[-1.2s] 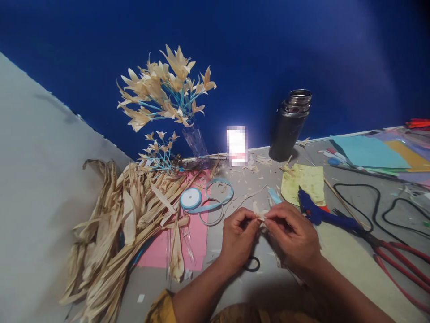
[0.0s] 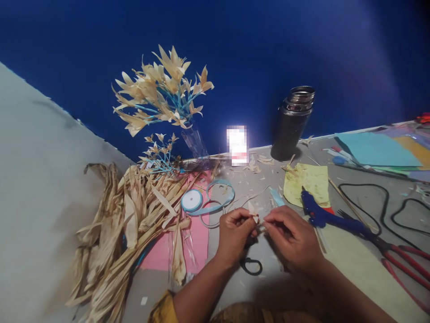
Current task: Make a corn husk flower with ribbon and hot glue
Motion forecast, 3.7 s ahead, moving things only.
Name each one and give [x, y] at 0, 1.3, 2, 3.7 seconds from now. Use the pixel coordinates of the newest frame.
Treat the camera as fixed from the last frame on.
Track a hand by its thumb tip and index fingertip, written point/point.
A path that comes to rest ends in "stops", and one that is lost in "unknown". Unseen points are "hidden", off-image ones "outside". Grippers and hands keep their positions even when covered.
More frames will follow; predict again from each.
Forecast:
small corn husk flower piece: [257, 220] [262, 221] [273, 214] [285, 204]
blue hot glue gun: [318, 213] [318, 213] [315, 211] [340, 223]
left hand: [260, 218]/[254, 220] [265, 223]/[260, 225] [284, 218]/[271, 220] [289, 202]/[283, 207]
right hand: [269, 220]/[265, 224] [270, 221]/[264, 224] [333, 223]/[323, 210] [333, 227]/[324, 221]

